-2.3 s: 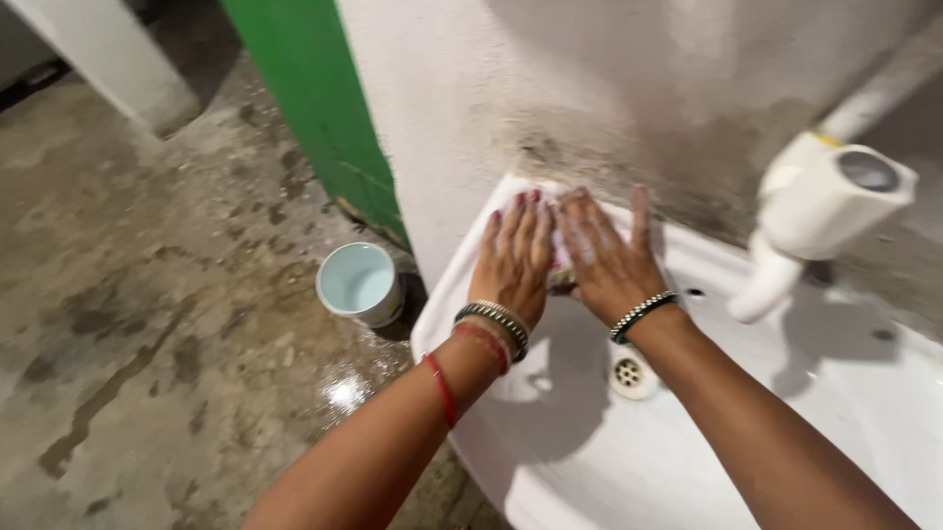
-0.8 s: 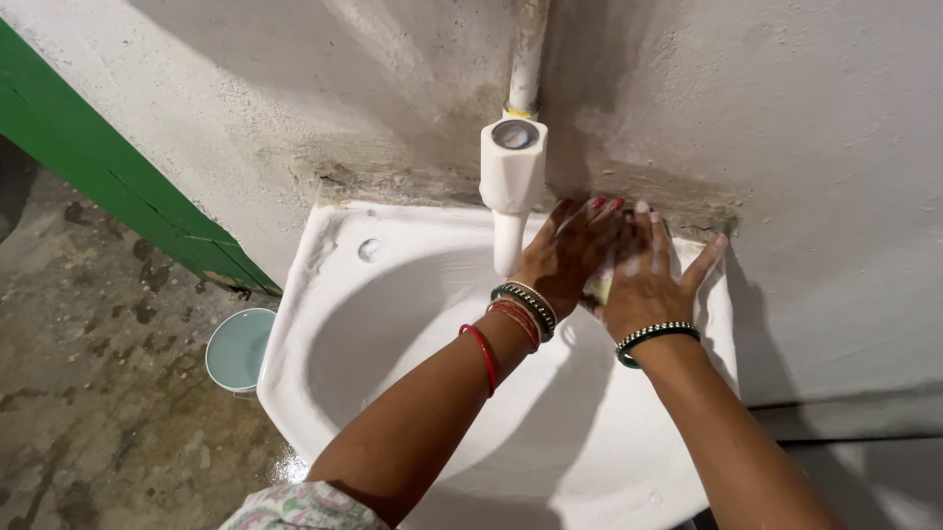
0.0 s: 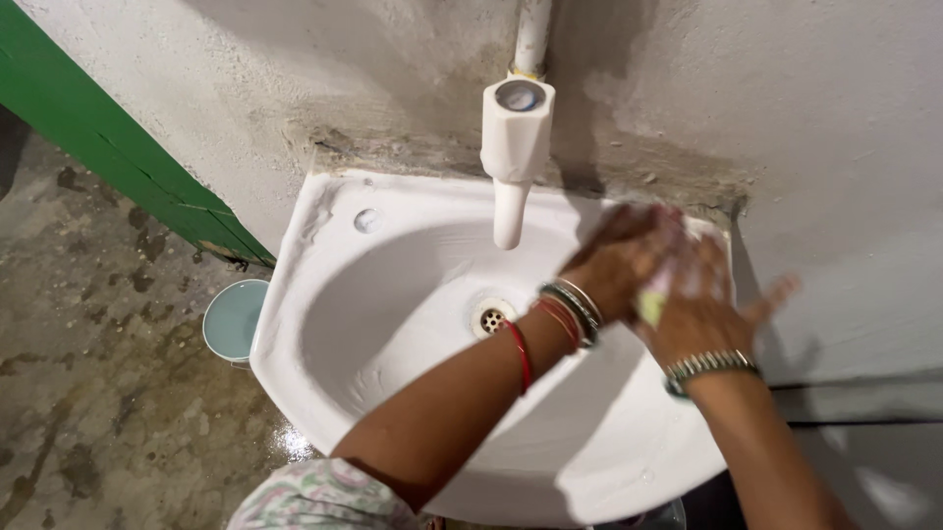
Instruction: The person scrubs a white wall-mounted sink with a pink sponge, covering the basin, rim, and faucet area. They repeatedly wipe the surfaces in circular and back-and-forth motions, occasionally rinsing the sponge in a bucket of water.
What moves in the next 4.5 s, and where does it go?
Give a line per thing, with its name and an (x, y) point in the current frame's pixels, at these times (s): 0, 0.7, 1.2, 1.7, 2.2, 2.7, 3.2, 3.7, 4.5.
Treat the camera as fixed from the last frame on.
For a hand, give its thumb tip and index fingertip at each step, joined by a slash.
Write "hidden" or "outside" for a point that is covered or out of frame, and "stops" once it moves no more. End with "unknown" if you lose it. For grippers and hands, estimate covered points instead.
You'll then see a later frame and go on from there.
pink and yellow scrubbing sponge cloth: (657, 291) (672, 325) (681, 332) (679, 334) (657, 302) (576, 266) (405, 242) (384, 253) (396, 247)
left hand: (636, 343)/(677, 240) (652, 359)/(704, 266) (656, 368)/(719, 274) (648, 363)/(702, 273) (644, 351)/(686, 246) (570, 267)/(586, 208) (404, 249)/(370, 189) (410, 281)/(345, 214) (393, 254)/(350, 202)
right hand: (623, 321)/(686, 246) (640, 347)/(713, 278) (640, 350)/(721, 283) (641, 359)/(713, 286) (621, 329)/(683, 275) (550, 287)/(589, 195) (429, 227)/(374, 187) (406, 281)/(360, 210) (420, 292)/(364, 200)

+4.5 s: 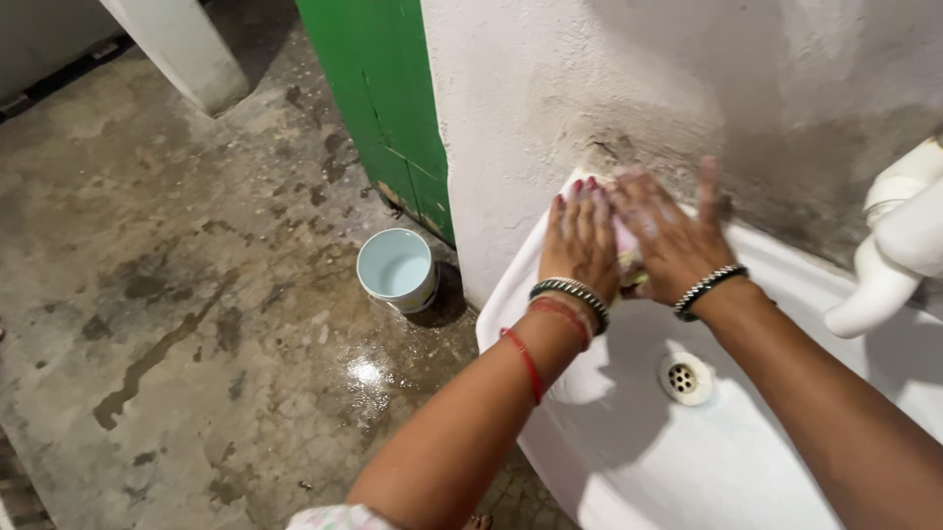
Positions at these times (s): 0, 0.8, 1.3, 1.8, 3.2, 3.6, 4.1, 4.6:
pink and yellow scrubbing sponge cloth: (626, 246) (592, 279) (779, 293) (674, 248) (662, 245) (843, 333) (690, 249) (721, 260)
left hand: (624, 252)/(601, 188) (602, 287)/(565, 220) (744, 303)/(780, 239) (656, 245)/(689, 187) (645, 252)/(669, 191) (790, 301)/(841, 258) (670, 260)/(694, 199) (708, 271)/(725, 207)
right hand: (625, 298)/(612, 190) (583, 323)/(570, 216) (748, 300)/(809, 218) (674, 282)/(691, 196) (669, 285)/(682, 191) (799, 350)/(901, 248) (706, 277)/(719, 186) (701, 295)/(740, 200)

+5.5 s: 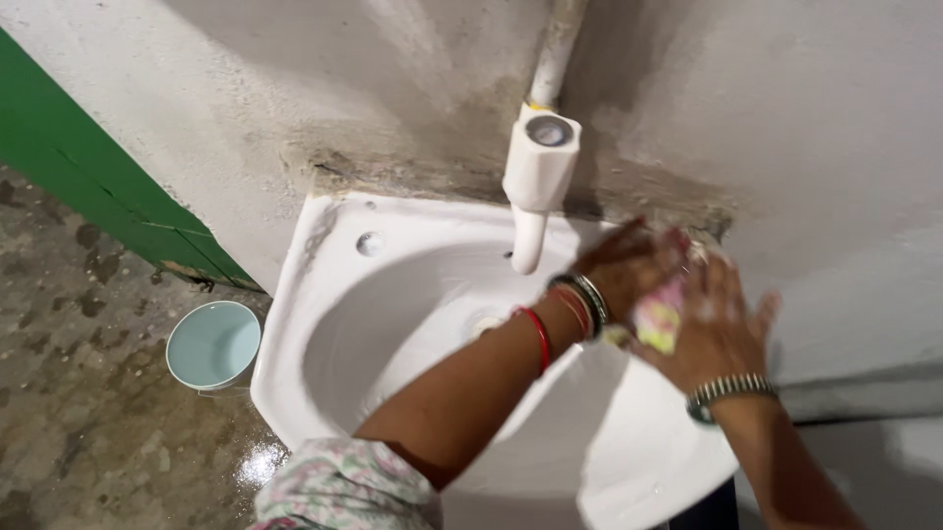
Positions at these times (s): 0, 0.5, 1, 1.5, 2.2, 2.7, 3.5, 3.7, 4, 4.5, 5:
pink and yellow scrubbing sponge cloth: (662, 312) (692, 371) (697, 408) (686, 404) (688, 429) (498, 443) (443, 390) (493, 435) (454, 350) (428, 326) (436, 348)
left hand: (627, 344)/(679, 261) (688, 367)/(704, 292) (690, 398)/(696, 328) (669, 382)/(676, 311) (672, 410)/(663, 334) (475, 475)/(493, 446) (424, 388)/(419, 362) (446, 431)/(443, 411) (439, 392)/(436, 347) (422, 402)/(439, 380) (436, 426)/(447, 398)
right hand: (621, 346)/(694, 262) (679, 382)/(700, 305) (703, 384)/(706, 330) (691, 378)/(692, 321) (687, 397)/(681, 340) (502, 465)/(509, 442) (449, 376)/(436, 344) (501, 429)/(473, 386) (459, 379)/(452, 335) (449, 358)/(444, 329) (447, 388)/(438, 328)

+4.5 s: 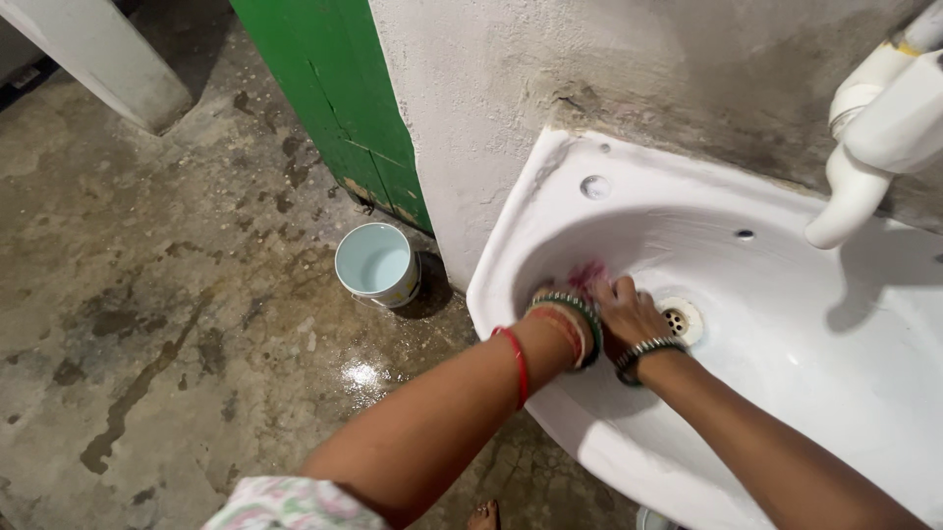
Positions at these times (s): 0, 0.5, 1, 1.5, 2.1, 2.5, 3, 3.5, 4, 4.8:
pink and yellow scrubbing sponge cloth: (588, 287) (593, 312) (618, 366) (705, 404) (659, 265) (623, 256) (685, 238) (729, 252) (756, 268) (682, 240)
left hand: (574, 360)/(589, 345) (588, 388)/(596, 364) (587, 399)/(598, 379) (669, 416)/(673, 388) (652, 340)/(657, 297) (588, 316)/(611, 269) (653, 286)/(640, 269) (692, 306)/(700, 266) (683, 324)/(714, 276) (656, 227)/(663, 228)
right hand: (601, 326)/(599, 295) (595, 355)/(595, 293) (630, 392)/(608, 339) (749, 430)/(694, 384) (665, 289)/(655, 273) (634, 281)/(624, 270) (712, 271)/(678, 237) (749, 290)/(728, 274) (765, 297)/(729, 277) (699, 267)/(668, 248)

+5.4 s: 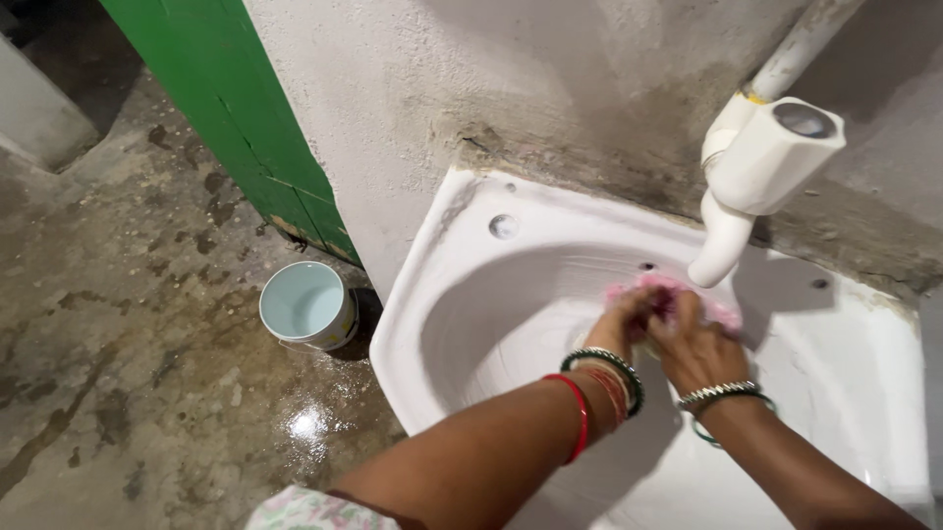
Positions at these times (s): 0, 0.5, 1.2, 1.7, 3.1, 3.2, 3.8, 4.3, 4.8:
pink and yellow scrubbing sponge cloth: (665, 302) (599, 285) (585, 288) (560, 297) (565, 278) (540, 280) (562, 278) (672, 300) (685, 306)
left hand: (644, 290)/(656, 287) (583, 276)/(602, 273) (552, 352)/(579, 316) (596, 286)/(570, 287) (547, 294)/(585, 276) (516, 347)/(541, 312) (545, 319)/(564, 285) (617, 348)/(644, 313) (638, 333)/(665, 303)
right hand: (663, 333)/(653, 313) (608, 314)/(605, 300) (596, 315)/(617, 280) (555, 316)/(556, 302) (571, 302)/(578, 272) (548, 299)/(562, 267) (599, 280)/(579, 282) (675, 300)/(684, 300) (669, 293)/(683, 295)

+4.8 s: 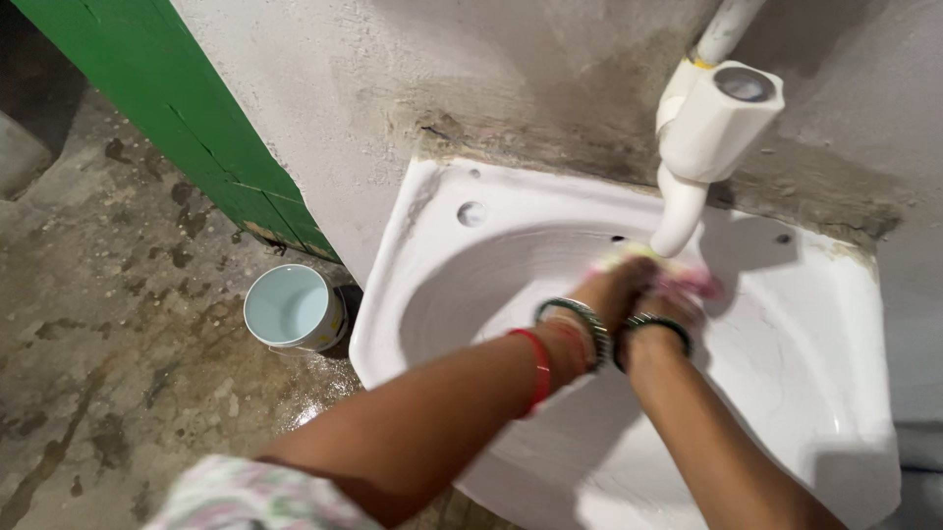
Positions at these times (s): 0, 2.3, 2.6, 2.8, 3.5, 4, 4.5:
pink and yellow scrubbing sponge cloth: (656, 274) (701, 279) (589, 242) (482, 271) (725, 289) (518, 255) (551, 239)
left hand: (613, 306)/(637, 273) (665, 240)/(694, 251) (577, 297)/(576, 263) (482, 384)/(489, 322) (656, 317)/(677, 294) (507, 350)/(514, 304) (515, 330)/(524, 291)
right hand: (639, 263)/(654, 263) (680, 260)/(685, 259) (584, 239)/(599, 237) (472, 284)/(487, 268) (701, 262)/(696, 266) (514, 256)/(524, 250) (538, 240)/(532, 247)

